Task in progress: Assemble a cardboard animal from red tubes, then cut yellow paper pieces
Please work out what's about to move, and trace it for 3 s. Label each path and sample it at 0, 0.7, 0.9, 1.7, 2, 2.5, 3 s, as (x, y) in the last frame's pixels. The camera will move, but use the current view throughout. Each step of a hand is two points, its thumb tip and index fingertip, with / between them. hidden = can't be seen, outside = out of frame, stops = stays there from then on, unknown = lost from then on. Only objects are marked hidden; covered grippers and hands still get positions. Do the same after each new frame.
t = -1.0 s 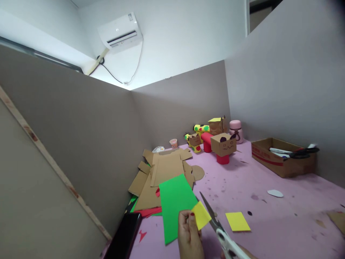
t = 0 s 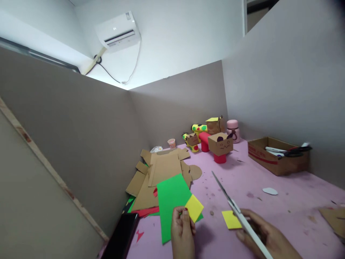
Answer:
white-handled scissors: (229, 219) (243, 205) (245, 207) (243, 205) (242, 207) (244, 206) (245, 205)
yellow paper square: (194, 208) (249, 257) stops
yellow paper square: (231, 219) (236, 216) (235, 215) (235, 229) (238, 233) (239, 233) (239, 226)
left hand: (188, 207)/(189, 213) (229, 221)/(227, 207) (231, 215)/(231, 224) (231, 224)/(240, 248) (234, 227)/(237, 255) (234, 228)/(237, 256) (235, 236)/(228, 227)

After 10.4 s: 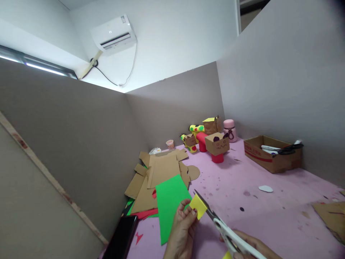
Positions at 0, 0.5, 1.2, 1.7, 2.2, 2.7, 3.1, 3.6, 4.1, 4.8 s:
white-handled scissors: hidden (235, 205) (250, 190) (248, 191) (255, 195) stops
yellow paper square: (227, 255) (227, 255) (227, 255) (227, 255) (227, 255) (227, 255) (227, 255) (227, 255) outside (220, 236)
yellow paper square: (198, 206) (198, 207) (227, 227) (238, 251) (237, 227) (236, 225) (236, 213) (236, 214) (236, 212) (237, 211)
yellow paper square: hidden hidden (230, 244) outside (232, 251) (238, 258) (233, 254) outside (231, 248) (211, 218)
left hand: (198, 209)/(187, 201) (197, 210)/(187, 201) (227, 229)/(220, 233) (230, 253)/(230, 247) (227, 238)/(226, 231) outside/(234, 250) outside outside outside (216, 228)/(215, 226)

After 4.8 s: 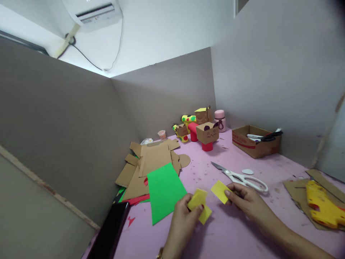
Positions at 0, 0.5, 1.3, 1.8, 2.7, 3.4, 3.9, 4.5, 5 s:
yellow paper square: (204, 214) (200, 206) (193, 194) stops
yellow paper square: (221, 192) (220, 195) (220, 196) (219, 197) (216, 204) (215, 208) (220, 206) (216, 204) (213, 208)
yellow paper square: (197, 200) (184, 189) stops
left hand: (202, 207)/(201, 206) (172, 186)/(199, 183) (197, 204)/(208, 196) (206, 208)/(202, 190) (212, 209)/(212, 211) (206, 204)/(205, 206) (210, 210)/(213, 204) (215, 211)/(215, 214) (212, 207)/(204, 201)
right hand: (223, 190)/(224, 198) (222, 194)/(223, 203) (224, 197)/(221, 199) (226, 199)/(220, 199) (220, 200)/(221, 210) (218, 206)/(219, 214) (219, 201)/(220, 209) (219, 203)/(222, 210) (216, 208)/(219, 216)

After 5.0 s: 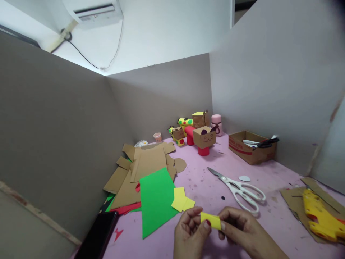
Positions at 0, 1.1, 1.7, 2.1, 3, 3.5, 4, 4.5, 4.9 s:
yellow paper square: (211, 221) (215, 224) (215, 225) (216, 226) (214, 229) (214, 224) (212, 218) (216, 223) (213, 226)
left hand: (210, 221)/(201, 212) (211, 220)/(210, 226) (210, 221)/(209, 230) (211, 220)/(211, 232) (220, 225)/(215, 237) (203, 211)/(211, 231) (219, 225)/(221, 246) (212, 222)/(214, 231) (207, 220)/(208, 242)
right hand: (214, 222)/(217, 230) (218, 223)/(215, 231) (219, 223)/(216, 234) (218, 223)/(217, 234) (214, 227)/(218, 239) (214, 222)/(219, 232) (215, 218)/(218, 230) (211, 225)/(220, 237) (212, 225)/(220, 236)

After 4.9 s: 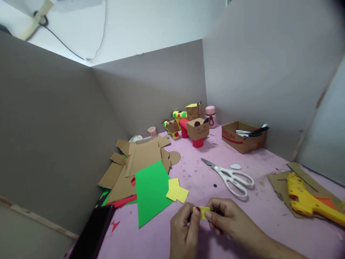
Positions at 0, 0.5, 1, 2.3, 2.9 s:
left hand: (198, 208)/(199, 227) (205, 210)/(205, 223) (204, 210)/(214, 223) (203, 214)/(206, 221) (203, 212)/(200, 217)
right hand: (202, 212)/(210, 221) (202, 208)/(210, 220) (207, 195)/(210, 208) (206, 210)/(208, 220) (206, 213)/(208, 226)

